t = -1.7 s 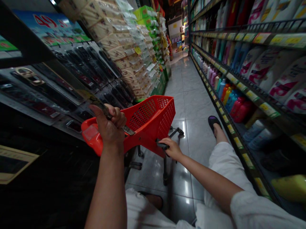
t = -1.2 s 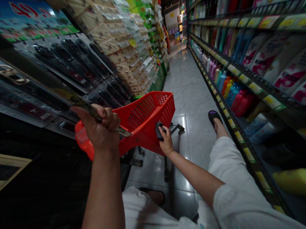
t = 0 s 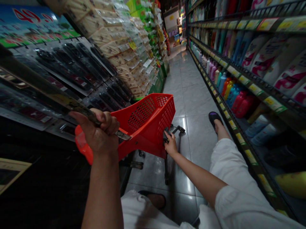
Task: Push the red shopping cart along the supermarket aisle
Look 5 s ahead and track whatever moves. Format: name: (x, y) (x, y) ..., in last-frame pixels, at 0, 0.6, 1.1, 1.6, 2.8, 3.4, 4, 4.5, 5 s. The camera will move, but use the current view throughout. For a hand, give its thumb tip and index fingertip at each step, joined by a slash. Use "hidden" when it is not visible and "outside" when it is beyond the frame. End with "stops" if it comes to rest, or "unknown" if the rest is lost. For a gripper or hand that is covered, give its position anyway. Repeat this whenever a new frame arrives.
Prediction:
red shopping cart: (143, 126) (144, 124) (144, 124) (145, 124) (138, 126) (137, 125) (137, 126) (138, 124) (140, 125)
gray cleaning cloth with yellow tag: (166, 135) (158, 137) (161, 143) (168, 136) (134, 137) (137, 134) (151, 144) (155, 144) (156, 146)
left hand: (58, 106)/(102, 124) (62, 104)/(103, 122) (62, 105)/(103, 121) (63, 104)/(103, 121) (71, 102)/(101, 117) (72, 104)/(101, 118) (73, 103)/(102, 118) (73, 101)/(102, 117) (76, 100)/(102, 118)
right hand: (167, 143)/(165, 131) (162, 144)/(157, 134) (164, 151)/(162, 141) (168, 139)/(169, 131) (138, 148)/(131, 136) (142, 140)/(133, 130) (152, 151)/(146, 138) (153, 148)/(150, 137) (156, 155)/(155, 141)

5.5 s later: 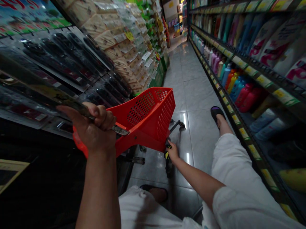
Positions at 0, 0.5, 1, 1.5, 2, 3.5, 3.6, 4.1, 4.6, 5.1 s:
red shopping cart: (143, 121) (144, 119) (143, 119) (142, 121) (139, 121) (133, 124) (132, 123) (131, 127) (129, 133) (125, 136)
gray cleaning cloth with yellow tag: (168, 146) (168, 142) (169, 144) (168, 148) (157, 142) (142, 138) (136, 139) (136, 136) (141, 126) (135, 136)
left hand: (46, 103)/(96, 118) (48, 111)/(96, 117) (41, 105)/(96, 117) (43, 102)/(97, 117) (55, 98)/(95, 115) (60, 98)/(97, 114) (59, 99)/(97, 114) (61, 98)/(96, 115) (58, 101)/(98, 117) (54, 108)/(96, 121)
right hand: (167, 147)/(167, 139) (168, 143)/(168, 134) (168, 142)/(168, 134) (167, 150)/(168, 140) (156, 145)/(159, 137) (143, 148)/(136, 134) (142, 149)/(132, 136) (143, 148)/(127, 139) (150, 136)/(134, 125) (145, 143)/(128, 135)

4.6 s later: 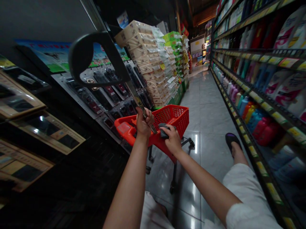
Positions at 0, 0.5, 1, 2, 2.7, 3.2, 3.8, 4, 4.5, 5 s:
red shopping cart: (162, 130) (160, 130) (158, 138) (154, 145) (150, 147) (150, 147) (150, 146) (151, 146) (150, 145) (152, 137)
gray cleaning cloth with yellow tag: (164, 130) (159, 136) (148, 151) (138, 112) (110, 75) (106, 82) (63, 83) (98, 88) (117, 88) (144, 127)
left hand: (136, 105)/(148, 116) (135, 108)/(147, 119) (132, 111)/(145, 120) (134, 119)/(143, 117) (134, 122)/(146, 115) (134, 121)/(145, 115) (135, 122)/(146, 118) (135, 121)/(146, 116) (136, 120)/(146, 119) (135, 130)/(139, 131)
right hand: (168, 140)/(159, 128) (164, 143)/(155, 134) (155, 158)/(142, 153) (143, 123)/(130, 113) (121, 86)/(98, 75) (117, 85)/(93, 82) (83, 96)/(50, 96) (114, 100)/(88, 101) (125, 102)/(101, 91) (152, 132)/(139, 131)

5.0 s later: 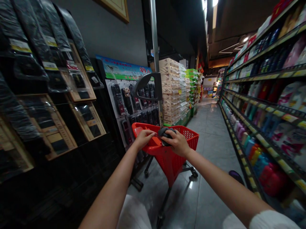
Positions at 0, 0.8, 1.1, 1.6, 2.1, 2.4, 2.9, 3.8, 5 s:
red shopping cart: (168, 145) (170, 142) (171, 142) (172, 142) (171, 141) (172, 139) (174, 139) (178, 138) (179, 139)
gray cleaning cloth with yellow tag: (164, 135) (175, 146) (181, 145) (181, 148) (181, 147) (189, 144) (193, 145) (196, 141) (203, 140)
left hand: (157, 135)/(158, 137) (160, 137)/(158, 145) (163, 137)/(160, 145) (163, 134)/(163, 137) (162, 132)/(162, 134) (165, 131)/(165, 134) (171, 131)/(170, 133) (178, 129)/(174, 133) (183, 131)/(181, 135)
right hand: (169, 141)/(160, 137) (177, 153)/(172, 143) (182, 151)/(177, 142) (186, 154)/(179, 143) (184, 153)/(178, 144) (189, 149)/(189, 138) (193, 150)/(193, 139) (197, 149)/(191, 137) (199, 147)/(198, 136)

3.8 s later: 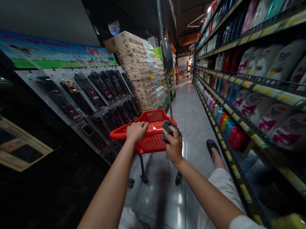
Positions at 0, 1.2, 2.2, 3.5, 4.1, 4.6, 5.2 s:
gray cleaning cloth with yellow tag: (169, 130) (175, 128) (155, 137) (152, 132) (178, 117) (184, 121) (175, 123)
left hand: (148, 123)/(146, 127) (154, 123)/(154, 127) (147, 115)/(155, 125) (140, 114)/(149, 120) (152, 123)/(152, 125) (149, 123)/(149, 125) (152, 119)/(152, 125)
right hand: (171, 139)/(163, 128) (173, 136)/(169, 125) (158, 144)/(149, 135) (148, 138)/(143, 133) (183, 120)/(176, 119) (185, 124)/(178, 117) (174, 133)/(169, 120)

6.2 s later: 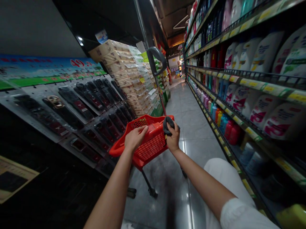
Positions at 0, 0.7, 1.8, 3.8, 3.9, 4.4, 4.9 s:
red shopping cart: (146, 139) (151, 134) (160, 130) (149, 137) (148, 137) (146, 134) (149, 130)
gray cleaning cloth with yellow tag: (168, 126) (169, 133) (171, 152) (167, 131) (165, 132) (162, 132) (158, 133)
left hand: (148, 127)/(146, 128) (168, 124)/(168, 117) (170, 125)/(171, 116) (153, 135)/(151, 123) (153, 137)/(149, 124) (153, 130)/(151, 121) (156, 126)/(153, 118)
right hand: (167, 130)/(165, 122) (170, 128)/(168, 125) (172, 147)/(172, 144) (166, 126)/(165, 123) (165, 127)/(165, 124) (160, 133)/(160, 128) (158, 131)/(161, 126)

